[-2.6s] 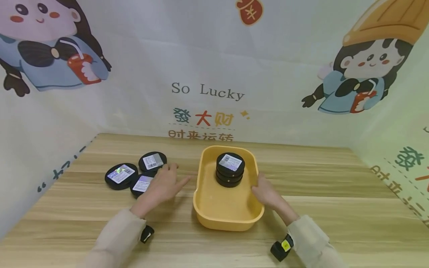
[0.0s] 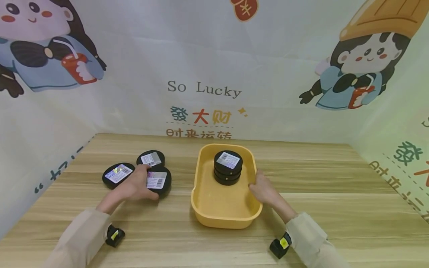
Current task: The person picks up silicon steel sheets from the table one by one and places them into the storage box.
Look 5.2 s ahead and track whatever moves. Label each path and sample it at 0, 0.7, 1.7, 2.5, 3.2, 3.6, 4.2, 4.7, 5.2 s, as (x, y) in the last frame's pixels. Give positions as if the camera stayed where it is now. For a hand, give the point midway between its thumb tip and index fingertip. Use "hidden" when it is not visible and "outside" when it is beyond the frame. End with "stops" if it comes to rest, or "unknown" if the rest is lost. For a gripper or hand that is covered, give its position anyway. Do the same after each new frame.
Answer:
black round disc with label: (157, 181) (167, 167) (207, 177) (226, 185) (229, 193) (229, 197) (224, 201) stops
left hand: (154, 179) (165, 165) (202, 175) (218, 182) (222, 190) (221, 196) (215, 200) (213, 199) (218, 186)

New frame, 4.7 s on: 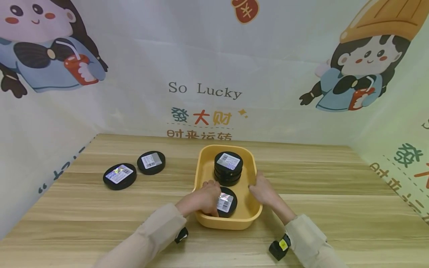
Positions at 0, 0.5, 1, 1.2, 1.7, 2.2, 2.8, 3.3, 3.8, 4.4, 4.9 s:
black round disc with label: (120, 176) (120, 176) (120, 176) (120, 176) (120, 176) (120, 176) (120, 176) (120, 176) (121, 174) (122, 175) (127, 164)
left hand: (213, 200) (218, 187) (202, 171) (188, 167) (152, 168) (127, 167) (121, 175) (124, 174) (122, 176) (124, 177) (130, 165)

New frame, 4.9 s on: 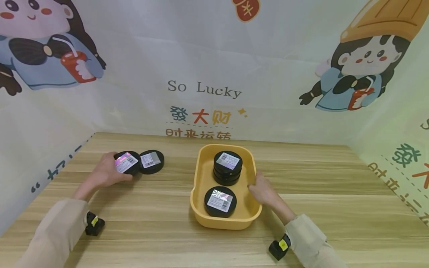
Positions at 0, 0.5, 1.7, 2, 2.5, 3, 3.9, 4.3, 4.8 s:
black round disc with label: (125, 163) (132, 157) (164, 162) (176, 165) (196, 172) (213, 181) (223, 194) (224, 197) (223, 200)
left hand: (128, 165) (132, 156) (164, 161) (174, 165) (193, 171) (209, 179) (217, 190) (216, 192) (216, 194)

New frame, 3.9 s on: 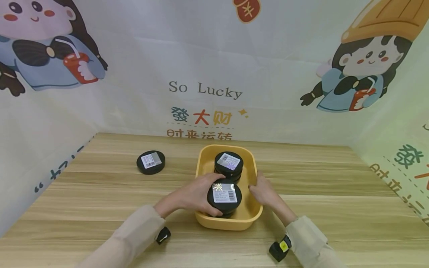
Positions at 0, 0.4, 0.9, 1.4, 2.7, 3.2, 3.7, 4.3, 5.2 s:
left hand: (218, 190) (217, 193) (216, 194) (216, 197) (215, 194) (216, 193) (215, 185) (195, 171) (152, 160)

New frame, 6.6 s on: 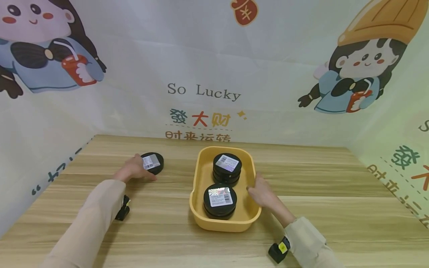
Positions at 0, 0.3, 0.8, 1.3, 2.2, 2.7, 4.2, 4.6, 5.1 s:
black round disc with label: (151, 163) (151, 163) (150, 164) (148, 160) (158, 150) (173, 152) (205, 176) (214, 184) (218, 191)
left hand: (149, 168) (149, 167) (149, 166) (147, 160) (155, 150) (170, 152) (201, 174) (209, 181) (213, 187)

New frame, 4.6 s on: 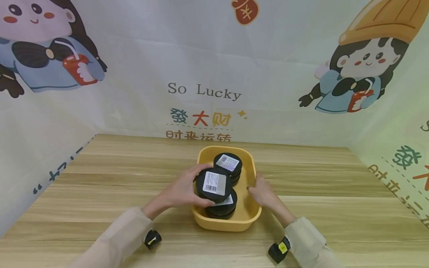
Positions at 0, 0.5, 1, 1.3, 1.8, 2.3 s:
black round disc with label: (214, 184) (219, 190) stops
left hand: (209, 181) (213, 187) stops

